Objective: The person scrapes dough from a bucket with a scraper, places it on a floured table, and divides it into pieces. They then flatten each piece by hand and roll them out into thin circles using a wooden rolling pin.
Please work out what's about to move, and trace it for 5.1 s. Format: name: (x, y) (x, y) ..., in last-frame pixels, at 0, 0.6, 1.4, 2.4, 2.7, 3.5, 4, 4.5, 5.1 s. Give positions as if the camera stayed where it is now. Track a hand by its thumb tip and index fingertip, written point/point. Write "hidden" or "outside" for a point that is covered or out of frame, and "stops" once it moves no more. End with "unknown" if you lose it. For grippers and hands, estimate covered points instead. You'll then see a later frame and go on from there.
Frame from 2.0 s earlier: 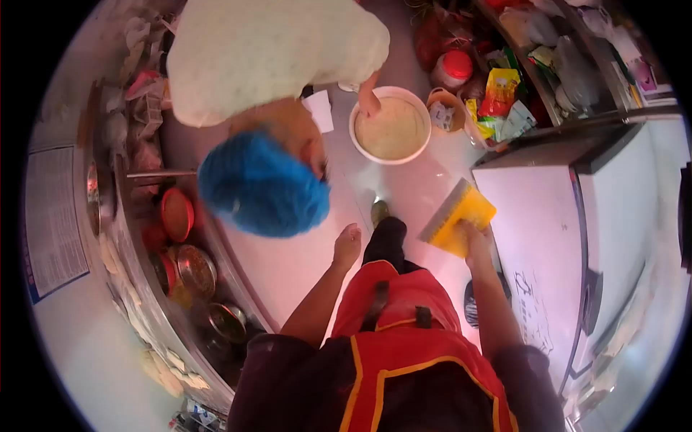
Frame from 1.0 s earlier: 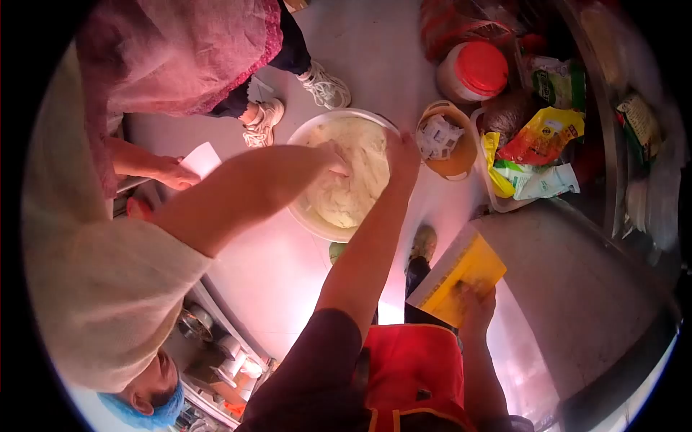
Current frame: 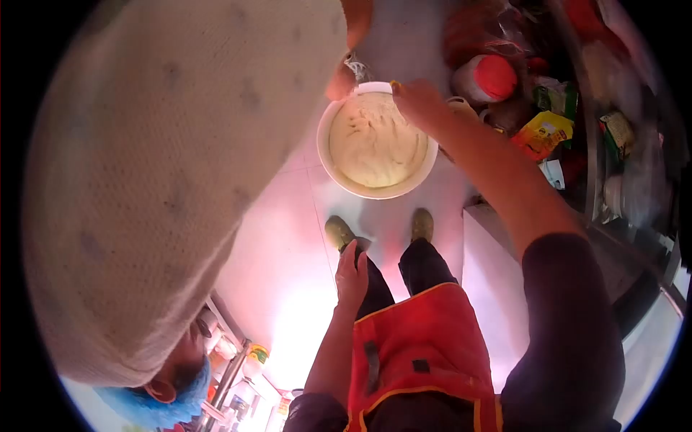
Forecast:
yellow dough scraper: (397, 86) (429, 162) (407, 187) (328, 198) (303, 149) (337, 137) (354, 139) (325, 123) (372, 122)
left hand: (364, 256)/(355, 243) (360, 259)/(354, 247) (346, 244)/(342, 233) (316, 192)/(322, 199) (302, 138)/(295, 145) (357, 148)/(348, 144) (324, 248)/(325, 246) (354, 271)/(355, 266) (348, 271)/(350, 267)
right hand: (401, 101)/(404, 100) (416, 141)/(418, 142) (412, 180)/(411, 177) (330, 198)/(331, 202) (305, 154)/(303, 156) (313, 164)/(319, 154) (355, 162)/(362, 149) (335, 131)/(312, 118) (360, 112)/(348, 108)

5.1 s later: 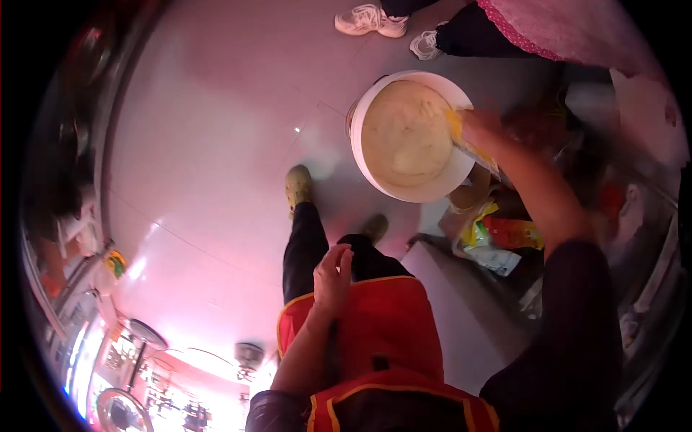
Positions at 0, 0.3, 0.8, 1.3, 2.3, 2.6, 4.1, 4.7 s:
yellow dough scraper: (463, 132) (410, 81) (465, 153) (471, 123) (427, 131) (439, 137) hidden hidden
left hand: (348, 252)/(347, 247) (352, 231)/(351, 227) (343, 232)/(343, 228) (348, 213)/(347, 209) (325, 216)/(324, 210) (314, 230)/(311, 222) unknown
right hand: (465, 116)/(453, 101) (436, 87)/(404, 79) (471, 143)/(467, 122) (477, 126)/(467, 103) (431, 140)/(448, 127) (443, 141)/(448, 130) unknown

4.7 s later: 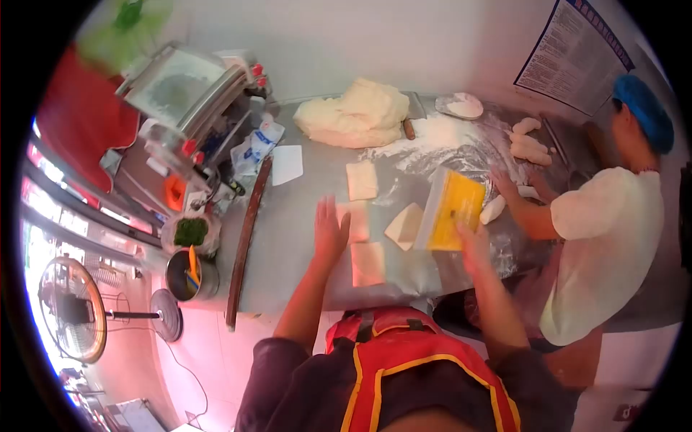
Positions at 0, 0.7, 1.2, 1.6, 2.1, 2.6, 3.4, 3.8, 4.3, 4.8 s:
yellow dough scraper: (451, 211) (381, 88) (382, 94) stops
folded dough piece: (362, 180) (362, 180) (362, 180) (362, 180) (362, 180) (362, 180) (330, 155) stops
folded dough piece: (355, 220) (355, 220) (355, 220) (355, 220) (362, 216) (300, 154) stops
folded dough piece: (404, 226) (404, 226) (404, 226) (404, 226) (406, 228) (406, 225) (403, 224) (377, 193) (361, 197) (372, 193)
left hand: (348, 216)/(330, 196) (367, 117)/(351, 103) (349, 168)/(344, 152) (340, 222)/(329, 226) (367, 218)/(352, 215) (321, 162)/(305, 164) (344, 164)/(327, 151) (379, 191)/(379, 192) (361, 192)/(360, 194) (393, 188)/(386, 170)
right hand: (459, 222)/(460, 212) (386, 90)/(388, 95) (423, 164)/(431, 154) (424, 165)/(426, 158) (412, 221)/(418, 217) (412, 217)/(418, 213) (408, 218)/(407, 207) (423, 152)/(429, 146) (398, 218)/(397, 203) (387, 182)/(390, 167)

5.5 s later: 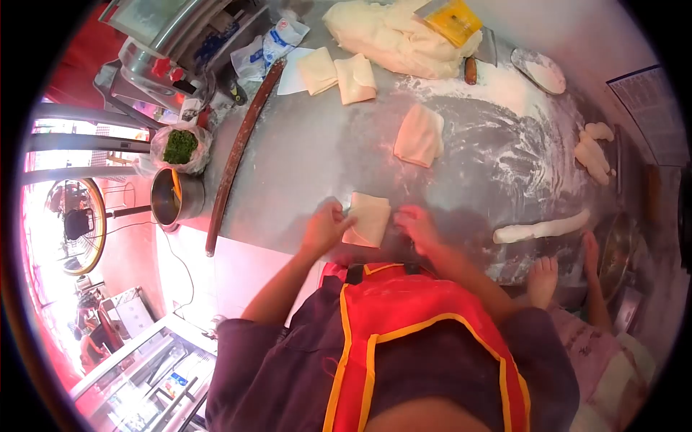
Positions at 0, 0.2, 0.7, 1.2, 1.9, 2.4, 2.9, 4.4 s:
folded dough piece: (367, 220) (369, 223) (303, 138) stops
folded dough piece: (418, 135) (418, 135) (419, 136) (417, 161) (421, 175) (414, 166) (389, 162) (424, 171)
left hand: (353, 217)/(339, 215) (368, 224)/(361, 221) (383, 138)/(376, 128) (414, 161)/(410, 133) (413, 163)/(414, 143) (408, 181)/(406, 157) (365, 192)/(362, 181) (419, 189)/(417, 171)
right hand: (395, 214)/(395, 209) (377, 216)/(375, 214) (442, 147)/(446, 150) (418, 158)/(429, 140) (427, 160)/(430, 141) (423, 166)/(426, 148) (389, 155)/(397, 157) (448, 184)/(427, 182)

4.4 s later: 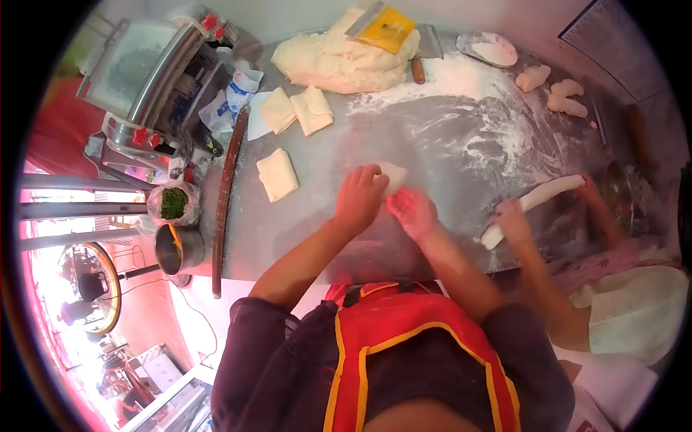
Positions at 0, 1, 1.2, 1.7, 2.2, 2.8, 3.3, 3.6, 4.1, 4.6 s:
folded dough piece: (278, 175) (278, 175) (278, 175) (278, 175) (278, 175) (278, 175) (278, 175) (277, 175) (375, 130) (417, 116)
folded dough piece: (386, 178) (378, 179) (371, 180) (375, 205) (379, 217) (401, 211) (330, 218) (238, 226) stops
left hand: (386, 196)/(381, 180) (389, 180)/(379, 153) (361, 182)/(346, 164) (374, 198)/(366, 190) (367, 199)/(360, 187) (405, 209)/(400, 185) (341, 225)/(327, 204) (260, 191)/(247, 185) (366, 128)/(364, 124) (383, 138)/(373, 130)
right hand: (418, 185)/(399, 188) (387, 144)/(380, 159) (373, 156)/(374, 153) (376, 189)/(382, 182) (371, 195)/(372, 187) (429, 207)/(411, 209) (355, 213)/(347, 216) (286, 171)/(297, 166) (382, 128)/(386, 126) (414, 121)/(419, 104)

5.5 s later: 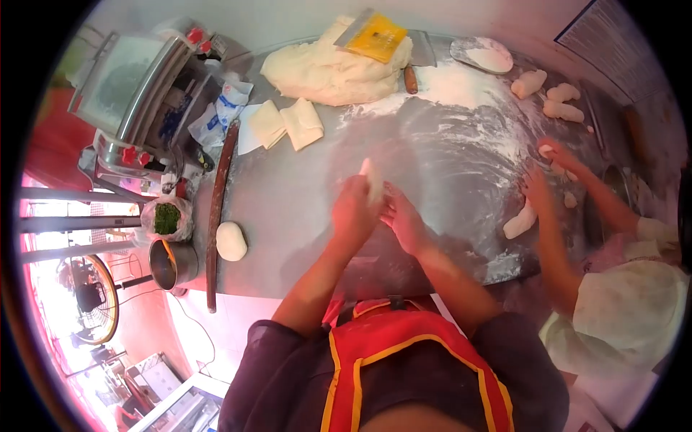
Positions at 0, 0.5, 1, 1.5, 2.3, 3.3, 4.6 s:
folded dough piece: (372, 186) (380, 180) (387, 174) (386, 185) (367, 199) (387, 208) (376, 186)
left hand: (384, 198)/(368, 188) (392, 182)/(387, 157) (383, 204)/(380, 176) (384, 167)/(382, 160) (358, 221)/(353, 216) (380, 218)/(382, 197) (390, 192)/(384, 167)
right hand: (393, 192)/(383, 185) (384, 181)/(394, 156) (378, 205)/(388, 177) (399, 167)/(398, 157) (357, 195)/(352, 183) (395, 214)/(393, 194) (416, 186)/(394, 193)

